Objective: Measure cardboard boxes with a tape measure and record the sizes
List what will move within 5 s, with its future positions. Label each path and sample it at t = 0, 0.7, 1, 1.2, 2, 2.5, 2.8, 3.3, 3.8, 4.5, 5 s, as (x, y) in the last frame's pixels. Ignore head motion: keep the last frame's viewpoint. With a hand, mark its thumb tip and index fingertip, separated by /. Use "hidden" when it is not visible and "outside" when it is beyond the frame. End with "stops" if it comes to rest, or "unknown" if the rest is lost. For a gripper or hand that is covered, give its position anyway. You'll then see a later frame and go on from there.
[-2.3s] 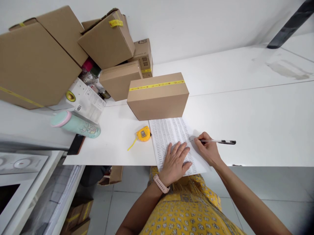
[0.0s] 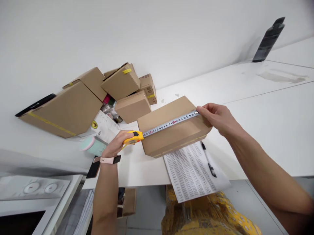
yellow tape measure: (134, 137) (137, 138) (137, 138) (131, 138) (133, 139) (133, 139) (133, 140) (145, 163) (202, 176) (194, 182) (150, 185)
cardboard box with yellow tape stripe: (174, 127) (176, 133) (172, 136) stops
left hand: (134, 135)/(139, 136) (139, 131)/(142, 136) (139, 132)/(143, 136) (134, 134)/(139, 134) (136, 134)/(142, 134) (135, 134)/(142, 134) (136, 135)/(142, 134) (149, 162)/(155, 145) (200, 163)/(196, 159) (191, 170)/(191, 163) (148, 180)/(145, 164)
right hand: (197, 107)/(201, 115) (191, 112)/(195, 114) (191, 113)/(188, 115) (191, 113)/(187, 115) (189, 114)/(186, 116) (189, 115)/(186, 116) (189, 115)/(189, 115) (182, 93)/(184, 97) (162, 115)/(168, 116) (161, 116)/(167, 117) (196, 100)/(193, 102)

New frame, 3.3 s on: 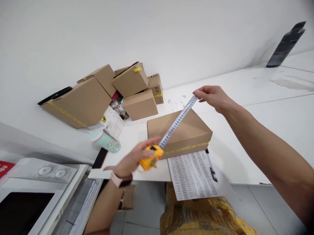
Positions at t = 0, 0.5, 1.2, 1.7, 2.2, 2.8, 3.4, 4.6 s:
yellow tape measure: (151, 157) (206, 174) (197, 180) (156, 177) (143, 158) (183, 157) (192, 158) (189, 159)
cardboard box with yellow tape stripe: (179, 133) (179, 133) (179, 133) (179, 133) (178, 132) (173, 125) stops
left hand: (156, 155)/(162, 141) (206, 159)/(201, 157) (196, 166)/(196, 160) (154, 172)/(151, 158) (141, 153)/(145, 146) (182, 144)/(189, 146) (191, 142)/(195, 146) (200, 167)/(173, 136)
right hand: (191, 93)/(193, 98) (169, 113)/(174, 115) (168, 115)/(173, 117) (205, 101)/(202, 103) (201, 123)/(200, 116) (180, 99)/(175, 99) (170, 105)/(172, 108) (186, 131)/(187, 126)

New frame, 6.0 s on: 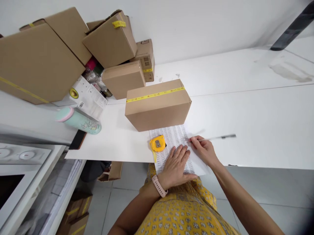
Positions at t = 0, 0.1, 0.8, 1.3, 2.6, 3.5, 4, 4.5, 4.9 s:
black and white pen: (215, 138) (214, 137) (213, 144) stops
left hand: (199, 178)/(191, 151) (199, 176)/(190, 151) (196, 172)/(190, 152) (195, 171)/(190, 152) unknown
right hand: (190, 138)/(188, 141) (191, 137)/(190, 143) (189, 142)/(195, 146) stops

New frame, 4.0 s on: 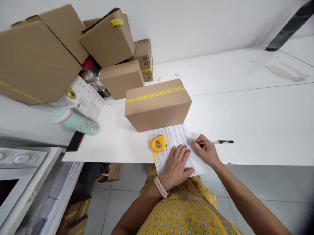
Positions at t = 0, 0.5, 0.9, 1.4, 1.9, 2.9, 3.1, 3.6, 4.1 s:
yellow tape measure: (158, 144) (158, 144) (158, 144) (158, 144) (158, 144) (158, 144) (160, 144) (149, 139) (113, 116)
black and white pen: (213, 142) (213, 143) (213, 141) (213, 141) (213, 142) (204, 151) (203, 147) (200, 158) (200, 158)
right hand: (192, 141)/(197, 145) (192, 141)/(197, 145) (191, 141)/(197, 145) (190, 141)/(197, 145) (192, 140)/(198, 145) (200, 139)/(193, 134) (205, 137)/(195, 130) (206, 131)/(200, 123) (192, 94)/(186, 91)

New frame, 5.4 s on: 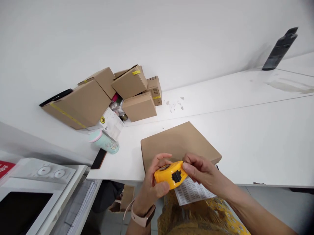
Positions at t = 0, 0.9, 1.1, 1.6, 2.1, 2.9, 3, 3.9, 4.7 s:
yellow tape measure: (171, 175) (126, 161) (126, 162) (125, 166) (125, 167) (210, 210) (216, 212) (215, 206) (199, 194)
left hand: (169, 184)/(170, 157) (122, 158)/(128, 157) (123, 160)/(129, 158) (120, 163)/(126, 163) (120, 165)/(126, 164) (218, 227)/(206, 194) (227, 232)/(209, 193) (225, 219)/(202, 174) (200, 198)/(193, 177)
right hand: (183, 163)/(192, 173) (196, 133)/(202, 139) (195, 131)/(194, 130) (192, 132)/(192, 131) (193, 133)/(195, 136) (165, 125)/(170, 126) (164, 127)/(170, 128) (164, 131)/(169, 132) (165, 124)/(166, 124)

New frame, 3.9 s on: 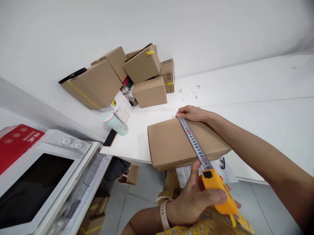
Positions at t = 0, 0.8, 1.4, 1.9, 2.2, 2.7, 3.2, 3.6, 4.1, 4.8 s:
yellow tape measure: (219, 191) (205, 178) (144, 169) (140, 138) (178, 146) (188, 141) (194, 146) (196, 147) (202, 163) (183, 147)
black and white pen: (222, 163) (222, 163) (222, 163) (222, 163) (222, 163) (222, 163) (222, 163) (222, 163) (222, 163) (224, 151)
cardboard box with yellow tape stripe: (186, 144) (186, 144) (187, 140) (181, 119) stops
left hand: (232, 202)/(210, 161) (208, 180)/(201, 163) (135, 174)/(141, 157) (137, 140)/(138, 125) (177, 141)/(182, 139) (187, 132)/(191, 134) (197, 138)/(196, 137) (199, 138)/(197, 137) (214, 185)/(189, 138) (182, 153)/(188, 144)
right hand: (175, 117)/(179, 119) (177, 109)/(177, 110) (224, 152)/(215, 140) (201, 105)/(202, 101) (195, 95)/(192, 91) (176, 98)/(177, 102) (177, 100)/(176, 102) (177, 100)/(176, 102) (211, 127)/(210, 125) (224, 145)/(220, 141)

